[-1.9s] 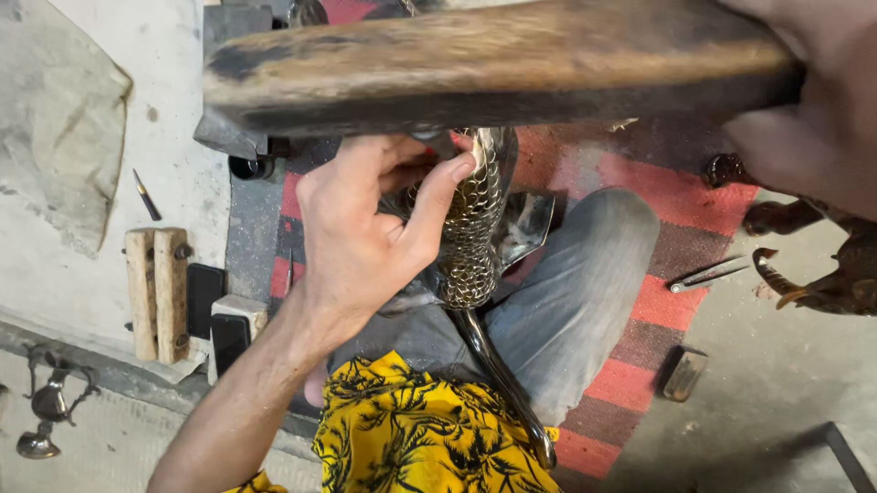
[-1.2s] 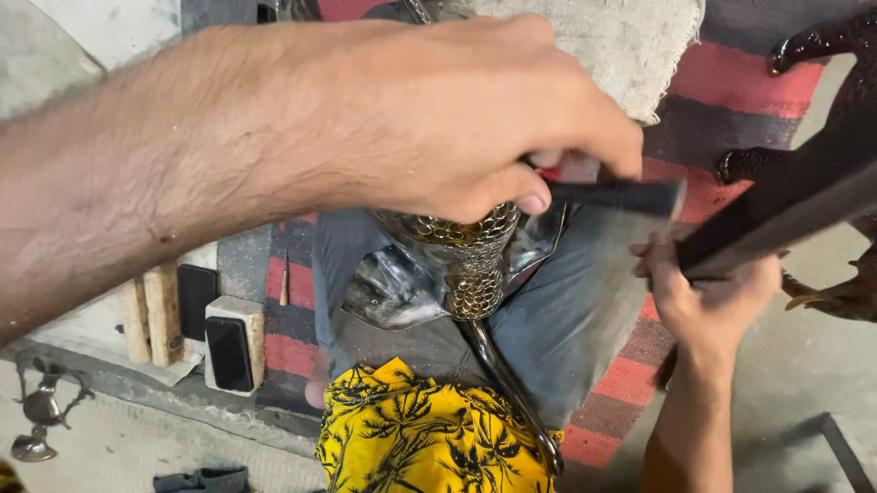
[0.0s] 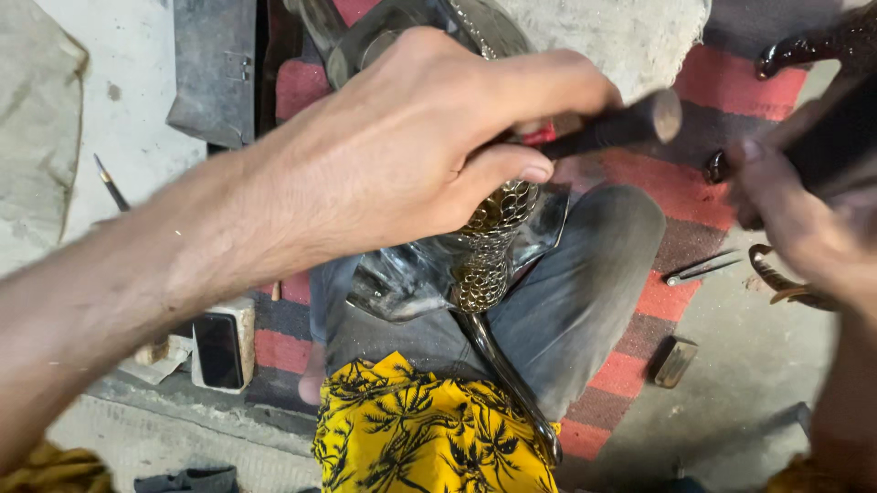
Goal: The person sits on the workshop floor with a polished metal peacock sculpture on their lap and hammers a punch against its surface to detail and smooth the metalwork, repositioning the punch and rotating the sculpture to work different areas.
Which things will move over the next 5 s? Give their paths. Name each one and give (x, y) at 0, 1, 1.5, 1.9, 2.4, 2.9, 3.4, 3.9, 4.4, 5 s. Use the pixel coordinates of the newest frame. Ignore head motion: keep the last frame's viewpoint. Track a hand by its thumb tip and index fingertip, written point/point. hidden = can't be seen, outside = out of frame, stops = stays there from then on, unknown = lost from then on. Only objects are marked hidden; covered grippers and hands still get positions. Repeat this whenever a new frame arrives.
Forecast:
dark metal punch with red band: (610, 130) (613, 125) (622, 187) (619, 232) (594, 277) (273, 136) (295, 201) (487, 122) (595, 253) (584, 275)
flat wooden mallet stick: (829, 148) (856, 84) (783, 147) (799, 287) (777, 405) (737, 266) (775, 268) (724, 285) (774, 317) (742, 277)
left hand: (558, 174)/(610, 105) (558, 168)/(616, 93) (561, 199)/(635, 156) (551, 224)/(630, 214) (552, 214)/(634, 197) (307, 158)/(291, 103) (318, 212)/(303, 187) (484, 174)/(486, 83) (568, 229)/(643, 232) (554, 251)/(632, 264)
right hand: (746, 140)/(735, 162) (771, 131)/(747, 140) (709, 201)/(762, 193) (642, 240)/(669, 246) (640, 255)/(670, 273) (618, 265)/(642, 274) (638, 276)/(678, 279) (609, 293)/(618, 302) (628, 287)/(641, 295) (636, 278)/(648, 296)

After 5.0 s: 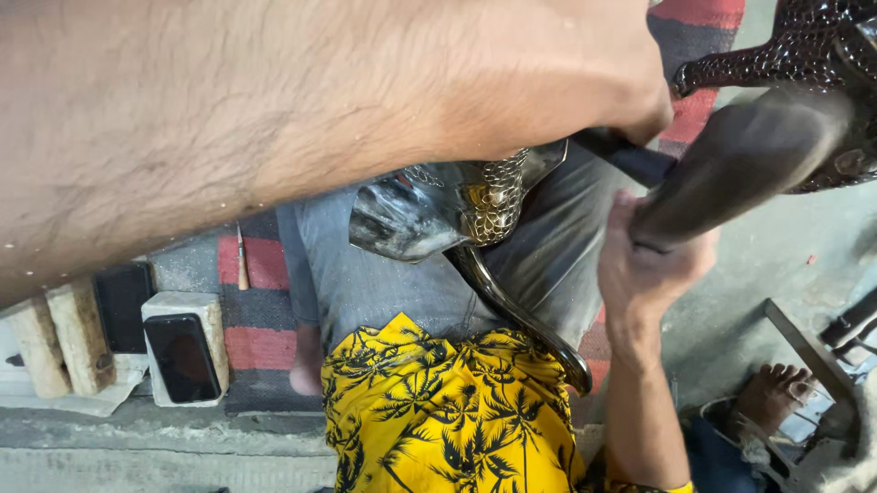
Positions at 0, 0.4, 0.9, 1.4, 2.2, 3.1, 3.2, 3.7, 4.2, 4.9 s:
dark metal punch with red band: (623, 155) (582, 13) (505, 42) (526, 33) (586, 107) (621, 105) (608, 131) (604, 147) (614, 96) (474, 55)
flat wooden mallet stick: (733, 167) (782, 134) (863, 34) (855, 2) (809, 158) (712, 168) (726, 150) (759, 198) (738, 107) (865, 71)
left hand: (587, 137)/(677, 128) (544, 74)/outside (498, 80)/(485, 28) (508, 73)/(503, 7) (538, 111)/(603, 98) (585, 132)/(701, 90) (572, 140)/(670, 113) (572, 133)/(640, 136) (545, 104)/(601, 74) (497, 73)/(469, 34)
right hand: (630, 192)/(644, 207) (645, 184)/(675, 183) (751, 90)/(765, 92) (743, 76)/(767, 73) (672, 124)/(709, 137) (582, 168)/(597, 182) (600, 176)/(619, 183) (632, 169)/(650, 179) (702, 143)/(740, 147) (794, 95)/(777, 118)

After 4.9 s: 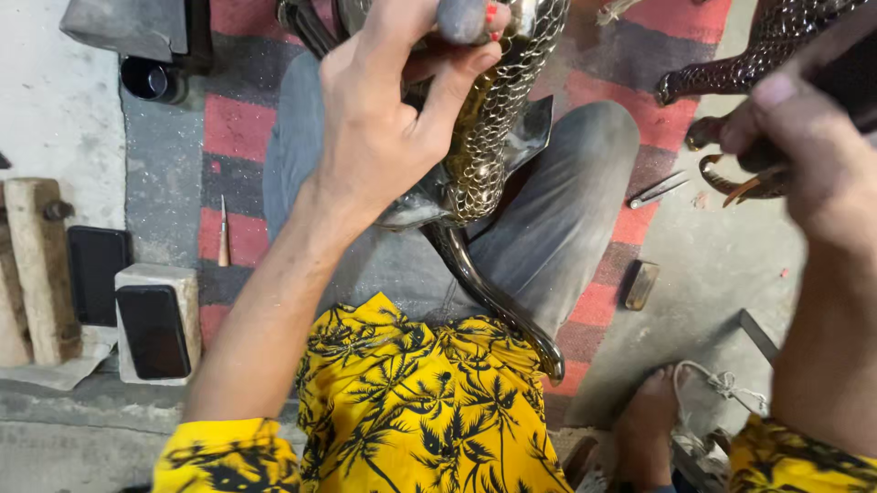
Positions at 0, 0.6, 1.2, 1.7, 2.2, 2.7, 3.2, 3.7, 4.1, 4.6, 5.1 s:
dark metal punch with red band: (463, 25) (439, 22) (517, 17) (578, 65) (569, 102) (559, 134) (667, 81) (607, 75) (603, 84) (557, 47) (457, 53)
flat wooden mallet stick: (829, 75) (798, 43) (767, 12) (791, 88) (753, 184) (726, 220) (751, 192) (750, 113) (788, 171) (714, 62) (711, 11)
left hand: (485, 46)/(459, 0) (480, 41)/outside (502, 45)/(500, 5) (549, 83)/(620, 25) (574, 116)/(678, 114) (556, 139)/(619, 158) (631, 91)/(750, 52) (550, 84)/(611, 47) (564, 96)/(648, 67) (519, 67)/(548, 11) (494, 52)/(461, 19)
right hand: (765, 96)/(750, 120) (746, 45)/(736, 71) (746, 71)/(738, 57) (699, 110)/(752, 92) (611, 137)/(642, 152) (589, 145)/(602, 161) (605, 155)/(621, 170) (630, 156)/(667, 149) (681, 160)/(737, 145) (720, 134)/(764, 137) (739, 50)/outside

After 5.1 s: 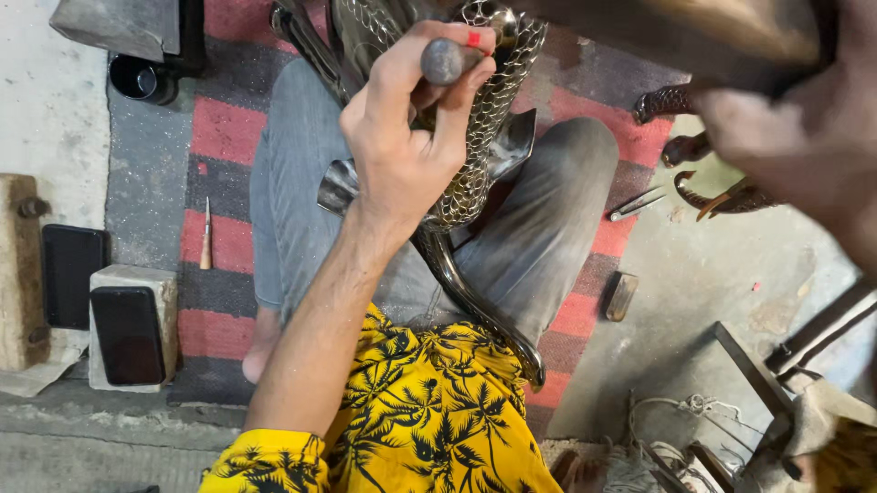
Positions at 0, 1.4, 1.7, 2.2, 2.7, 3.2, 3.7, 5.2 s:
dark metal punch with red band: (444, 63) (569, 79) (564, 101) (603, 40) (590, 98) (597, 78) (531, 54) hidden
flat wooden mallet stick: (678, 34) (778, 99) (643, 95) (677, 201) (719, 200) (734, 136) (609, 38) (470, 39)
left hand: (479, 64)/(448, 31) (516, 106)/(560, 60) (520, 99)/(591, 84) (542, 72)/(630, 15) (539, 85)/(605, 68) (508, 70)/(586, 56) (508, 80)/(523, 43) (469, 62)/(443, 57)
right hand: (704, 71)/outside (678, 125)/(698, 119) (604, 138)/(637, 141) (568, 182)/(583, 194) (628, 161)/(652, 174) (667, 143)/(700, 159) (733, 86)/(743, 70) (703, 27)/(693, 32)

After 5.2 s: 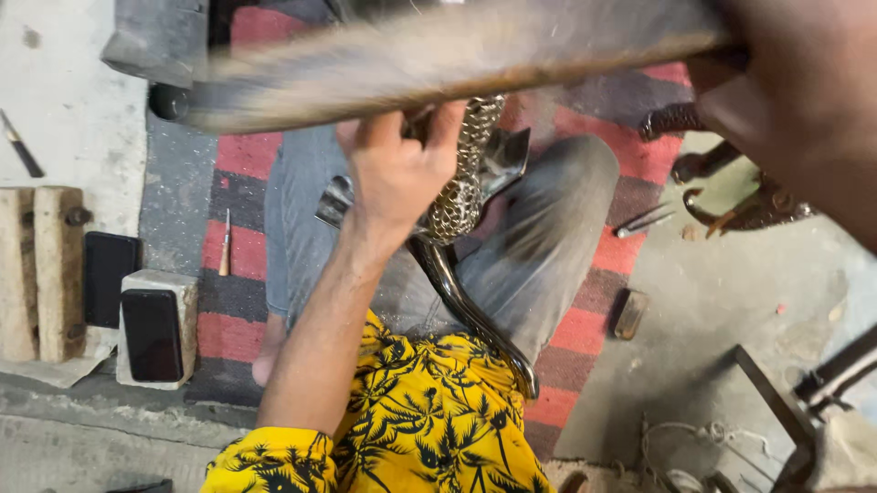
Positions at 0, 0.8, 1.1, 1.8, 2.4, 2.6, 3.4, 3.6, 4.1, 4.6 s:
dark metal punch with red band: hidden hidden (553, 82) (580, 59) (577, 56) (556, 37) (441, 76) (420, 83) (397, 95) hidden
flat wooden mallet stick: (466, 62) (584, 58) (757, 85) (715, 150) (744, 97) (764, 70) (472, 27) (495, 18) (340, 48) (416, 52)
left hand: (462, 84)/(437, 79) (491, 102)/(523, 76) (495, 102)/(546, 63) (514, 81)/(585, 25) (513, 78)/(584, 21) (500, 77)/(544, 5) (462, 82)/(438, 68) (456, 85)/(420, 89) (449, 87)/(404, 77) (449, 83)/(427, 96)
right hand: (691, 46)/(684, 51) (719, 104)/(737, 99) (673, 132)/(706, 114) (591, 206)/(607, 204) (676, 128)/(709, 127) (711, 113)/(717, 126) (719, 44)/outside (718, 27)/outside (653, 30)/(666, 11) (610, 35)/(628, 11)

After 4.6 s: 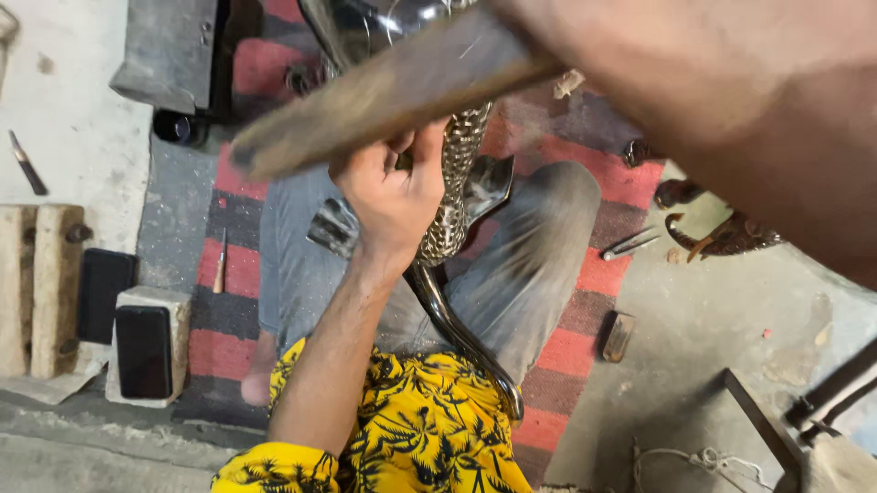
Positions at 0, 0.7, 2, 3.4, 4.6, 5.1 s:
dark metal punch with red band: hidden hidden (568, 144) (499, 61) (525, 32) (575, 108)
flat wooden mallet stick: (404, 89) (453, 50) (692, 198) (747, 41) (715, 113) (737, 171)
left hand: (438, 116)/(417, 127) (471, 110)/(464, 75) (522, 136)/(551, 120) (478, 104)/(469, 44) (497, 83)/outside (519, 126)/(585, 84)
right hand: (581, 77)/(598, 57) (655, 58)/(655, 53) (583, 219)/(590, 225) (639, 73)/(667, 40) (613, 197)/(653, 173) (628, 212)/(653, 209)

